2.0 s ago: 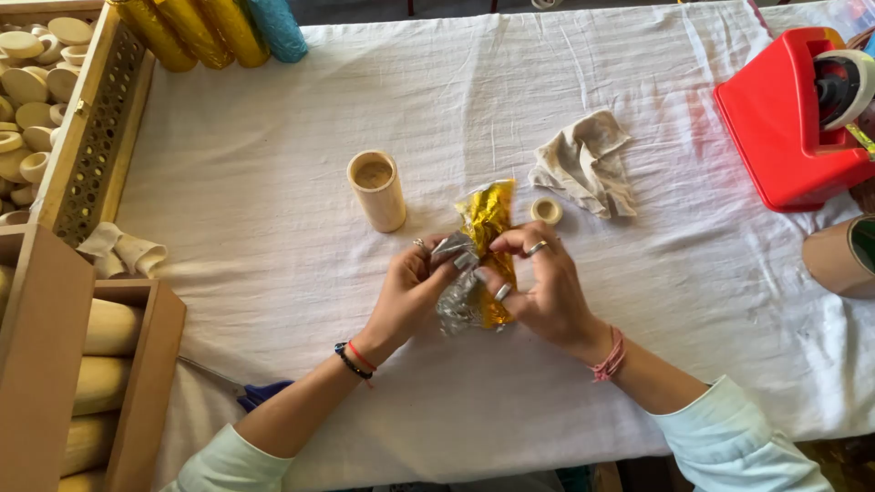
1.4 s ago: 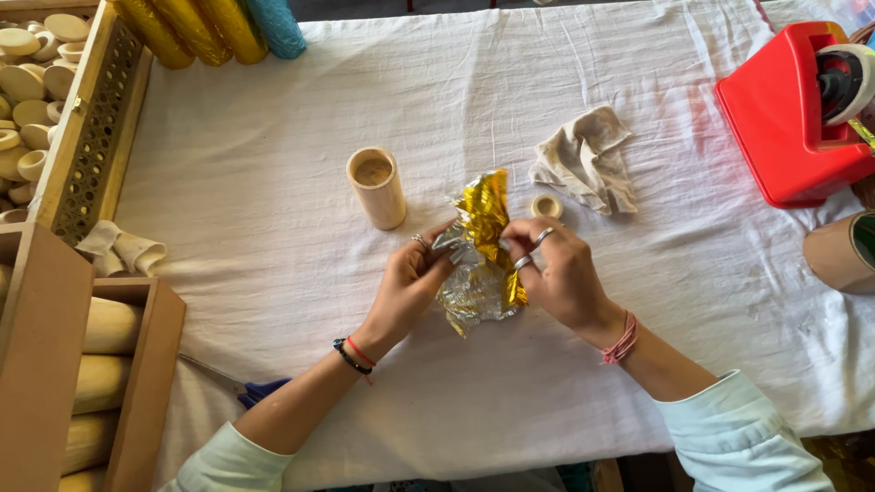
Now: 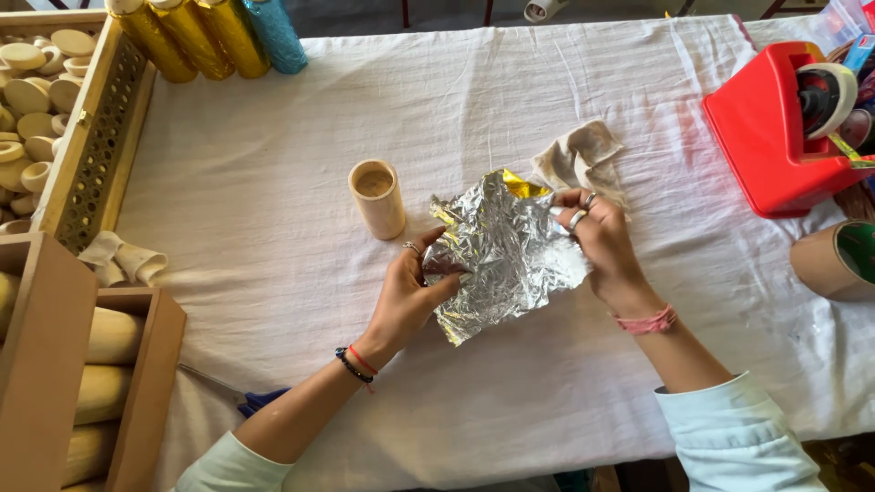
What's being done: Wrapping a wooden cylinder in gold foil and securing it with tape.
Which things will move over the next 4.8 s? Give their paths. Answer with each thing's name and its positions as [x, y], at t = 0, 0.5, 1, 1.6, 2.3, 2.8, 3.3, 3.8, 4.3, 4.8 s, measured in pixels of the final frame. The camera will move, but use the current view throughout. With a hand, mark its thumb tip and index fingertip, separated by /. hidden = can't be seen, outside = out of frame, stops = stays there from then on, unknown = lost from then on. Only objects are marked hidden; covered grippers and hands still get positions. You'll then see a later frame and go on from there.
gold and silver foil sheet: [503, 257] [496, 254] [510, 248] [518, 263] [526, 245] [533, 267] [545, 325] [483, 314] [480, 345] [479, 374]
left hand: [458, 281]/[445, 229] [454, 275]/[443, 232] [452, 272]/[444, 234] [457, 281]/[442, 221] [458, 277]/[434, 218] [463, 294]/[476, 244] [465, 296]/[470, 245] [433, 250]/[444, 242] [431, 253]/[437, 233] [466, 286]/[459, 276]
right hand: [559, 212]/[553, 206] [522, 238]/[560, 176] [569, 201]/[559, 202] [560, 197]/[557, 199] [600, 175]/[599, 181] [499, 287]/[530, 204] [520, 284]/[513, 243] [524, 247]/[510, 220] [512, 267]/[506, 255] [493, 277]/[484, 264]

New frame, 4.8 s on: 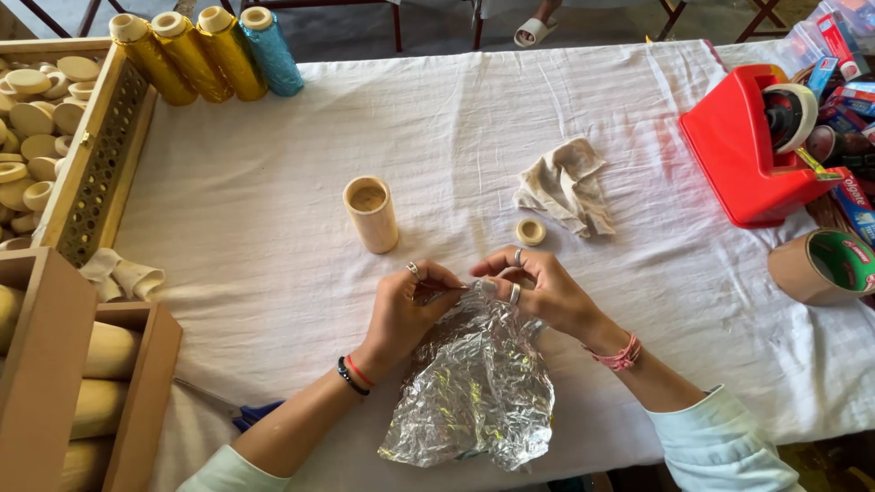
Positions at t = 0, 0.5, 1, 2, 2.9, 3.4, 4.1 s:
gold and silver foil sheet: [473, 380] [497, 385] [504, 385] [494, 384] [494, 371] [491, 368] [482, 379]
left hand: [459, 295]/[453, 285] [470, 313]/[472, 302] [471, 310]/[473, 303] [461, 298]/[468, 267] [447, 295]/[463, 255] [452, 295]/[463, 253] [460, 287]/[469, 279]
right hand: [486, 285]/[477, 273] [490, 278]/[491, 284] [520, 246]/[513, 249] [539, 273]/[524, 255] [504, 265]/[483, 265] [505, 281]/[497, 256] [504, 277]/[497, 261]

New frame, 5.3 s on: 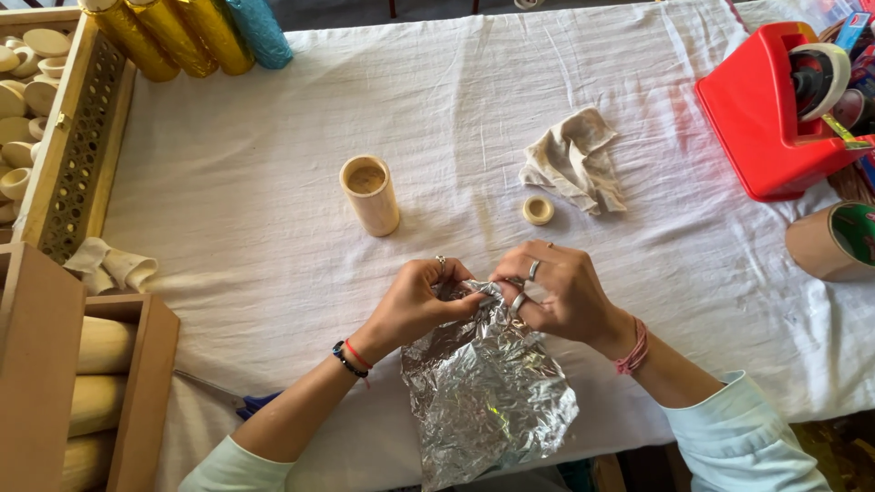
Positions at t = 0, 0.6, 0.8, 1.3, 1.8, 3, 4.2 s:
right hand: [506, 286]/[499, 282] [503, 299]/[493, 286] [495, 295]/[495, 285] [501, 291]/[499, 279] [542, 239]/[539, 229] [495, 291]/[494, 277] [505, 275]/[507, 285]

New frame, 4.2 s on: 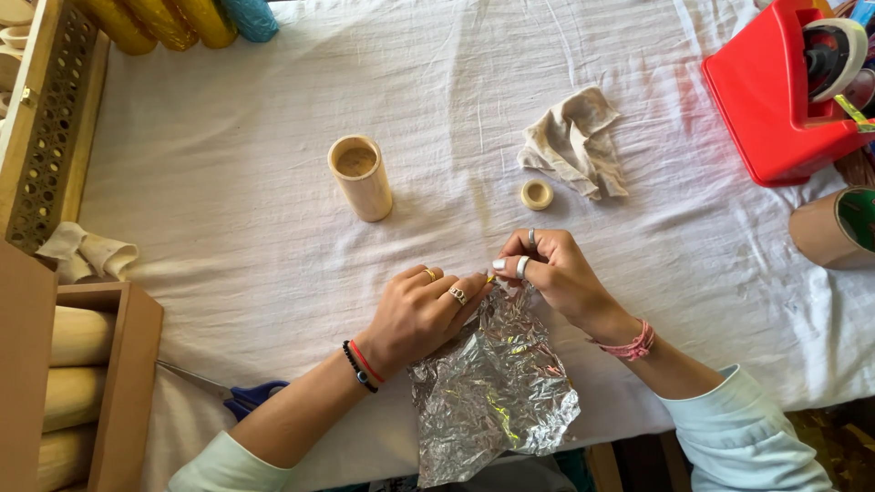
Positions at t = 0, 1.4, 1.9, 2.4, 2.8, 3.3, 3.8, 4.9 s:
gold and silver foil sheet: [492, 383] [492, 339] [495, 268] [505, 256] [517, 282] [500, 293] [472, 300] [472, 300]
left hand: [485, 296]/[478, 287] [429, 243]/[433, 242] [402, 230]/[407, 232] [455, 268]/[427, 202] [481, 311]/[484, 304] [502, 343]/[496, 249] [498, 364]/[470, 245] [383, 277]/[333, 186]
right hand: [502, 264]/[504, 274] [676, 323]/[685, 287] [570, 192]/[564, 200] [570, 194]/[577, 191] [536, 218]/[545, 216] [544, 216]/[544, 205] [479, 307]/[485, 225] [473, 294]/[479, 224]

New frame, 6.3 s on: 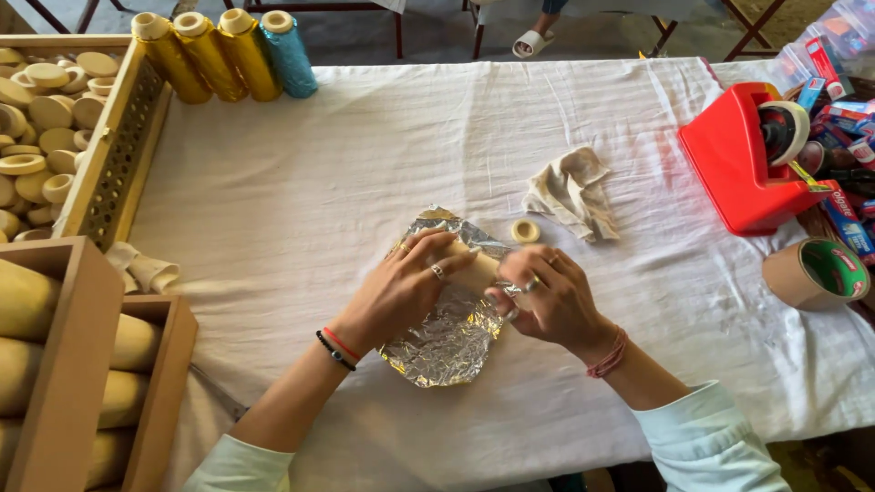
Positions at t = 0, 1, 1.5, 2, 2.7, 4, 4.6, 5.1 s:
gold and silver foil sheet: [446, 303] [451, 306] [446, 318] [442, 319] [456, 317] [438, 298] [442, 289] [415, 275]
hollow wooden cylinder: [462, 265] [460, 277] [456, 288] [455, 291] [461, 287] [466, 262] [474, 249] [468, 260]
left hand: [443, 285]/[469, 251] [451, 271]/[455, 254] [450, 260]/[449, 238] [455, 265]/[453, 257] [457, 270]/[452, 267] [409, 235]/[411, 214] [399, 290]/[361, 288] [355, 233]/[340, 213]
right hand: [486, 294]/[501, 278] [480, 249]/[481, 232] [481, 270]/[473, 253] [473, 261]/[470, 255] [552, 218]/[549, 216] [467, 294]/[480, 246] [480, 277]/[501, 239] [461, 312]/[471, 244]

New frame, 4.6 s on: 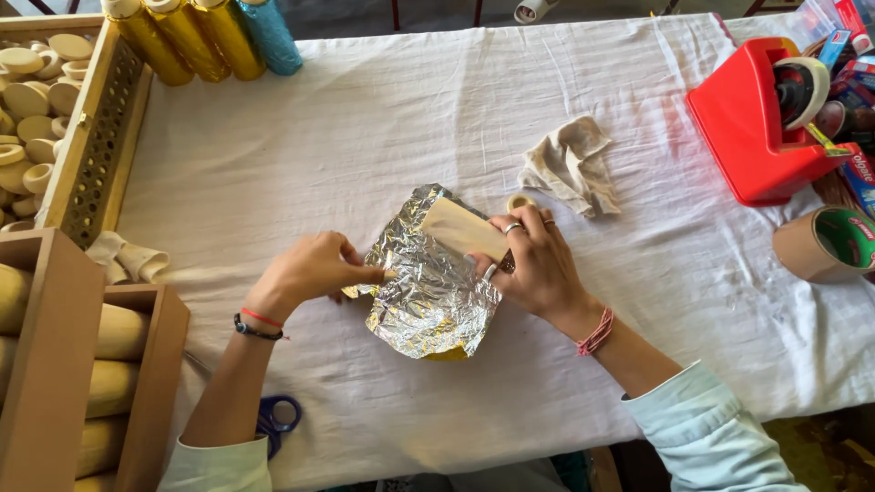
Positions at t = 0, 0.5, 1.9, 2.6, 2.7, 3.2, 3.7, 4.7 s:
gold and silver foil sheet: [432, 276] [405, 261] [452, 251] [444, 239] [445, 236] [449, 234] [457, 226] [442, 223]
hollow wooden cylinder: [465, 232] [457, 245] [520, 188] [467, 276] [468, 273] [456, 261] [456, 250] [463, 253]
left hand: [388, 277]/[351, 275] [342, 218]/[327, 199] [497, 281]/[473, 260] [438, 339]/[433, 234] [436, 332]/[428, 228] [439, 294]/[446, 240] [444, 279]/[434, 207] [446, 311]/[441, 271]
right hand: [472, 262]/[494, 221] [452, 299]/[460, 228] [559, 200]/[545, 174] [502, 290]/[475, 245] [505, 293]/[478, 247] [500, 290]/[492, 232] [497, 275]/[499, 225] [498, 271]/[497, 227]

